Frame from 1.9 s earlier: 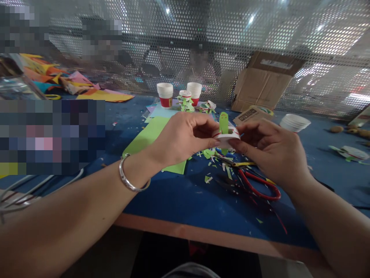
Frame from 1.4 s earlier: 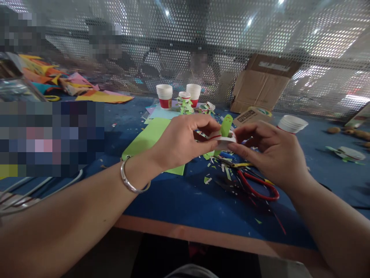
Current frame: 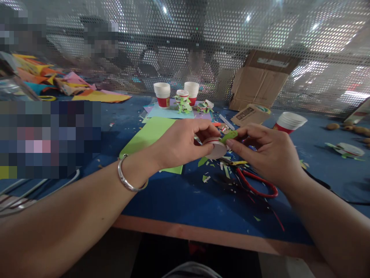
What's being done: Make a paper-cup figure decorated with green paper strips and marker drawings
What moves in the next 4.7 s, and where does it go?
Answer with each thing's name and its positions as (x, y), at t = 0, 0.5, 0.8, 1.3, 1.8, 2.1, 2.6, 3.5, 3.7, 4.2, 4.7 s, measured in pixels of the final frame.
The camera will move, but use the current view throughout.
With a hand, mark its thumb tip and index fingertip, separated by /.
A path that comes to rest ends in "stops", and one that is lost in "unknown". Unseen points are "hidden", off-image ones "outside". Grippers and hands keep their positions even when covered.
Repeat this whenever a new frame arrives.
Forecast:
cut-down paper cup figure with green strip: (215, 148) (214, 149) (214, 143) (213, 124) (216, 130) (215, 126) (220, 126) (223, 125) (230, 128) (225, 132) (223, 135)
left hand: (214, 148)/(219, 141) (218, 152)/(227, 137) (213, 141)/(215, 127) (208, 125)/(199, 107) (211, 127)/(200, 108) (209, 125)/(197, 101) (218, 131)/(202, 105) (224, 132)/(208, 124) (230, 131)/(218, 128) (227, 137)/(232, 119) (223, 140)/(220, 131)
right hand: (228, 142)/(230, 145) (227, 146)/(227, 150) (227, 137)/(228, 140) (220, 144)/(222, 151) (220, 144)/(223, 152) (219, 144)/(222, 152) (220, 144)/(220, 147) (225, 140)/(234, 120) (224, 142)/(238, 120) (223, 146)/(233, 125) (221, 149)/(231, 128)

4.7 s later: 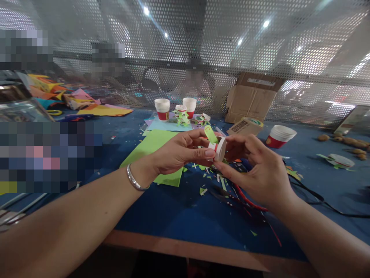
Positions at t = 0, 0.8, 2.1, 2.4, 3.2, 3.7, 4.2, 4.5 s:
cut-down paper cup figure with green strip: (218, 150) (215, 154) (215, 166) (212, 151) (216, 152) (214, 160) (215, 174) (214, 176)
left hand: (217, 155)/(215, 146) (213, 155)/(211, 150) (219, 174)/(218, 166) (216, 159)/(212, 148) (217, 165)/(219, 143) (217, 165)/(221, 157) (218, 176)/(218, 173) (215, 176)/(216, 173)
right hand: (217, 162)/(225, 143) (213, 168)/(219, 150) (221, 156)/(220, 157) (217, 162)/(221, 146) (217, 165)/(223, 144) (222, 157)/(224, 144) (222, 157)/(222, 163) (220, 160)/(221, 164)

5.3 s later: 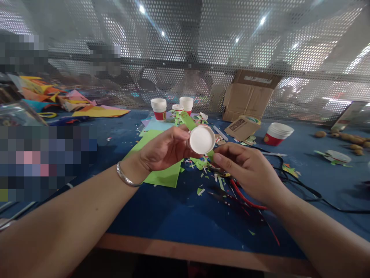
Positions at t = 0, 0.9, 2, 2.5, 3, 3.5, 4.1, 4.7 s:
cut-down paper cup figure with green strip: (202, 140) (208, 143) (207, 138) (206, 138) (206, 138) (206, 142) (208, 151) (209, 160)
left hand: (194, 136)/(204, 133) (211, 142)/(214, 139) (211, 137)/(210, 138) (209, 133)/(210, 133) (211, 137)/(207, 136) (214, 143)/(210, 124) (212, 158)/(216, 128) (214, 163)/(221, 135)
right hand: (212, 156)/(212, 162) (212, 157)/(214, 164) (212, 156)/(211, 161) (211, 157)/(213, 165) (210, 157)/(211, 165) (209, 158)/(212, 165) (224, 146)/(223, 143) (224, 148)/(225, 153)

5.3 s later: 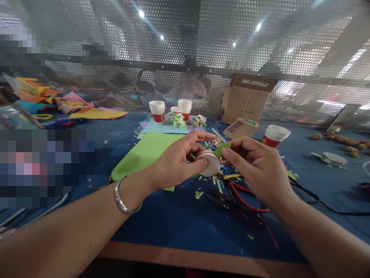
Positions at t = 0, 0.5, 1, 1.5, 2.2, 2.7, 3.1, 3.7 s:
cut-down paper cup figure with green strip: (208, 163) (205, 159) (194, 146) (201, 143) (201, 141) (204, 144) (205, 146) (204, 143)
left hand: (212, 163)/(216, 140) (208, 157)/(213, 138) (203, 150)/(201, 130) (202, 136)/(194, 134) (205, 138)/(194, 135) (207, 140)/(196, 138) (206, 141)/(199, 139) (208, 139)/(196, 134)
right hand: (220, 150)/(222, 156) (223, 147)/(223, 152) (223, 157)/(225, 163) (206, 164)/(206, 164) (208, 162)/(212, 171) (209, 160)/(212, 169) (209, 160)/(211, 167) (209, 159)/(210, 166)

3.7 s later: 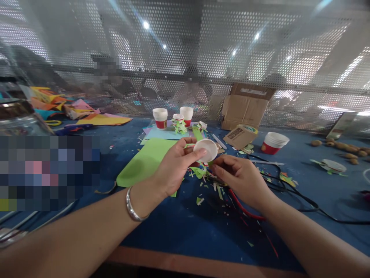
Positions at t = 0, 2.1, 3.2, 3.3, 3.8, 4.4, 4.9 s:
cut-down paper cup figure with green strip: (205, 151) (197, 142) (192, 141) (192, 140) (192, 142) (201, 150) (202, 152)
small black thread snips: (221, 208) (221, 208) (230, 213) (230, 215) (233, 178) (224, 166) (225, 168)
left hand: (209, 148)/(198, 142) (199, 149)/(187, 138) (196, 147)/(184, 130) (196, 147)/(188, 135) (195, 146)/(192, 143) (203, 154)/(204, 148) (205, 156)/(206, 150)

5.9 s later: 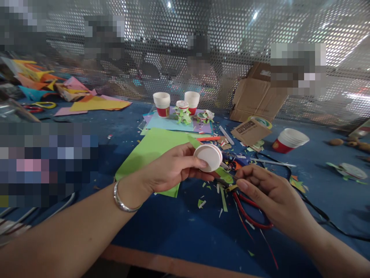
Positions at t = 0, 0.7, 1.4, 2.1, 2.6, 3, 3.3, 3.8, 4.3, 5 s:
cut-down paper cup figure with green strip: (208, 158) (207, 157) (200, 148) (209, 166) (213, 170) (214, 165) (215, 163) (217, 164) (217, 162) (216, 171)
small black thread snips: (235, 178) (236, 178) (217, 211) (212, 218) stops
left hand: (211, 164)/(214, 158) (213, 162)/(213, 156) (206, 155)/(199, 143) (216, 173)/(200, 165) (221, 176)/(205, 170) (223, 185)/(208, 158) (223, 180)/(203, 157) (224, 182)/(214, 153) (221, 174)/(211, 147) (228, 189)/(217, 160)
right hand: (236, 178)/(236, 183) (236, 176)/(235, 182) (214, 215)/(215, 204) (218, 175)/(218, 177) (226, 171)/(224, 172) (226, 175)/(224, 163) (221, 177)/(221, 181) (221, 178)/(224, 186) (220, 181)/(224, 186) (217, 185)/(220, 161)

